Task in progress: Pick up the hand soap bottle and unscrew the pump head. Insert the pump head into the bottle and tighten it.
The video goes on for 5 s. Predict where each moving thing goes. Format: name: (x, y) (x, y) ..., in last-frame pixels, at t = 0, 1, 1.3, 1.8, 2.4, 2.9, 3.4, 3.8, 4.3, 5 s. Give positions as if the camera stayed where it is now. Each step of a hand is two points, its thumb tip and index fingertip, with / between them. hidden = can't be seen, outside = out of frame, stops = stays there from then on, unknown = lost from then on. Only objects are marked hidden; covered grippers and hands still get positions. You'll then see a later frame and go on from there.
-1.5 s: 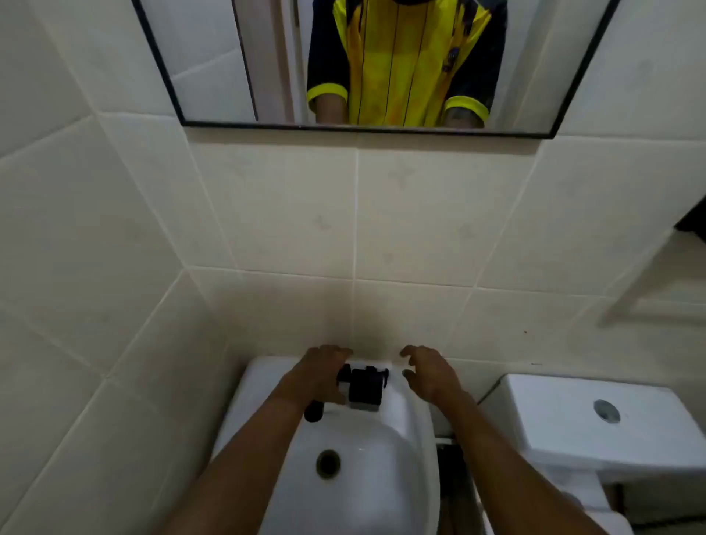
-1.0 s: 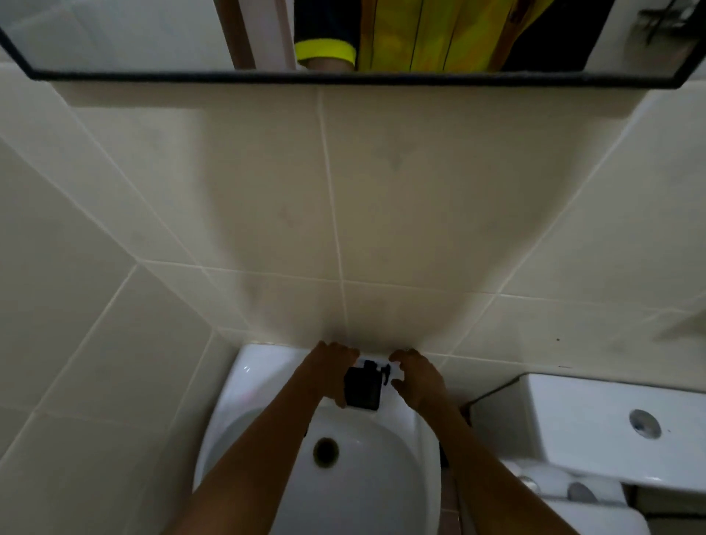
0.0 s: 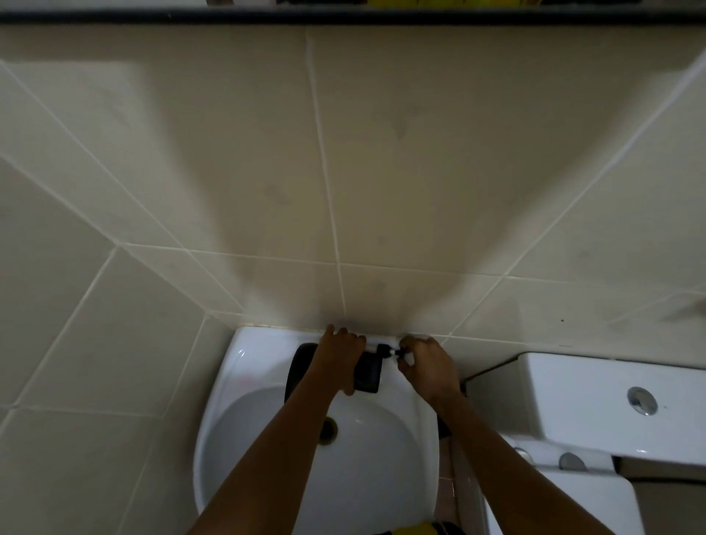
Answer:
black square hand soap bottle: (367, 372) (354, 374) (347, 369) (339, 354) (305, 326) (301, 310) (293, 296) (288, 304) (295, 306) (290, 304)
black soap pump head: (394, 353) (413, 324) (375, 333) (312, 308) (261, 246) (253, 249) (244, 243) (253, 239) (277, 231) (272, 217)
left hand: (349, 387)/(357, 337) (349, 400)/(341, 342) (340, 391)/(332, 324) (330, 374)/(324, 298) (300, 332)/(284, 272) (284, 325)/(287, 242) (276, 306)/(277, 229) (269, 320)/(280, 230) (285, 315)/(284, 246) (270, 319)/(286, 222)
right hand: (400, 358)/(402, 355) (421, 316)/(419, 288) (388, 311)/(384, 265) (331, 274)/(323, 206) (280, 215)/(272, 152) (276, 227)/(260, 166) (274, 245)/(249, 180) (286, 268)/(257, 188) (346, 266)/(301, 158) (346, 240)/(299, 110)

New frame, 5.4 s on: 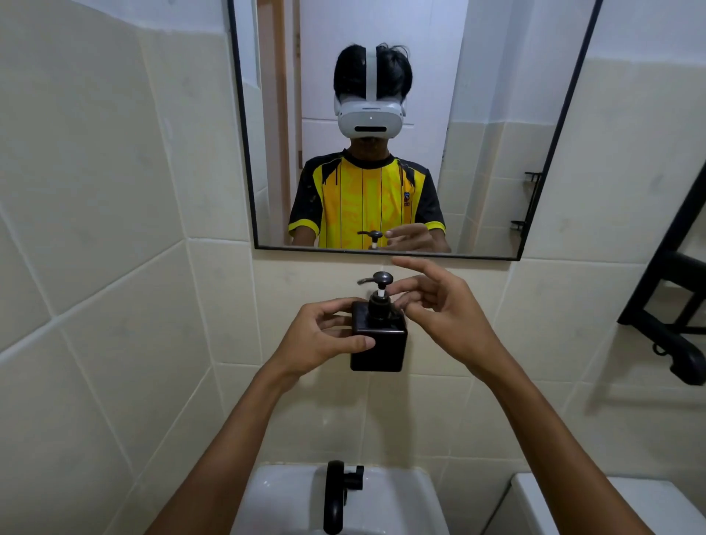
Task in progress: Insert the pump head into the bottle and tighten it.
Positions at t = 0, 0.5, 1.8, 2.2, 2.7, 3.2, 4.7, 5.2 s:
black square hand soap bottle: (378, 338) (382, 304) (390, 295) (393, 299) (387, 297) (391, 298) (390, 290) (388, 281)
black soap pump head: (381, 291) (384, 255) (394, 242) (401, 246) (393, 244) (396, 242) (394, 235) (390, 229)
left hand: (373, 343)/(369, 305) (374, 306)/(372, 268) (381, 294)/(378, 252) (381, 301)/(380, 257) (375, 295)/(375, 255) (380, 294)/(379, 254) (387, 304)/(385, 263) (390, 295)/(383, 259)
right hand: (407, 304)/(395, 260) (407, 265)/(402, 223) (397, 261)/(388, 229) (396, 265)/(387, 242) (397, 266)/(391, 249) (401, 265)/(385, 228) (393, 249)/(383, 235) (384, 242)/(377, 229)

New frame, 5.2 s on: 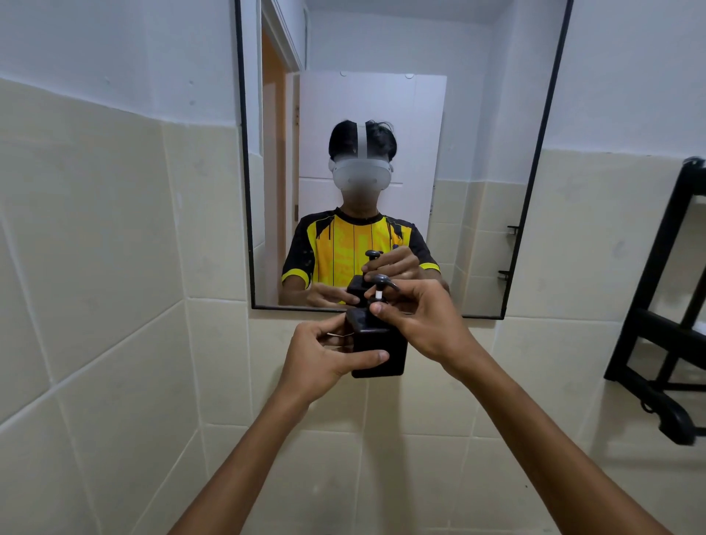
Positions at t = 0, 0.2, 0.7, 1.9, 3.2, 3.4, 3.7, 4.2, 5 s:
black square hand soap bottle: (378, 343) (375, 342) (379, 337) (388, 327) (382, 334) (382, 332) (383, 333) (391, 335) (393, 339)
black soap pump head: (379, 293) (377, 294) (390, 282) (389, 276) (382, 279) (382, 276) (383, 277) (390, 280) (392, 287)
left hand: (381, 358)/(373, 321) (381, 357)/(371, 320) (367, 329)/(366, 306) (370, 332)/(372, 301) (369, 332)/(373, 303) (369, 329)/(375, 301) (369, 328)/(376, 302) (377, 332)/(381, 306) (382, 341)/(383, 311)
right hand: (374, 306)/(368, 293) (372, 305)/(366, 293) (376, 298)/(384, 294) (416, 303)/(397, 291) (387, 265)/(379, 255) (394, 262)/(382, 254) (394, 263)/(381, 254) (404, 268)/(391, 260) (417, 349)/(410, 299)

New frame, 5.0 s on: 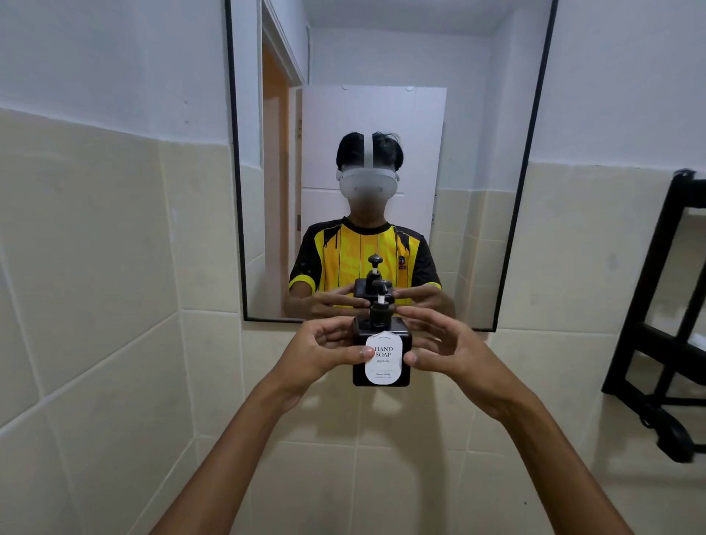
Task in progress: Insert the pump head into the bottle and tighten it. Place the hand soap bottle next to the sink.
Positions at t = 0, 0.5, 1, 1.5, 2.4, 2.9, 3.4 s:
black square hand soap bottle: (382, 352) (399, 364) (413, 381) (412, 449) outside outside outside
black soap pump head: (381, 300) (398, 315) (409, 335) (408, 404) (389, 517) outside outside
left hand: (370, 354)/(372, 323) (390, 366)/(387, 335) (405, 389)/(389, 343) (402, 460)/(393, 416) outside/(374, 520) outside outside
right hand: (404, 363)/(399, 312) (414, 383)/(409, 328) (427, 397)/(425, 346) (427, 467)/(420, 413) outside/(397, 524) outside outside

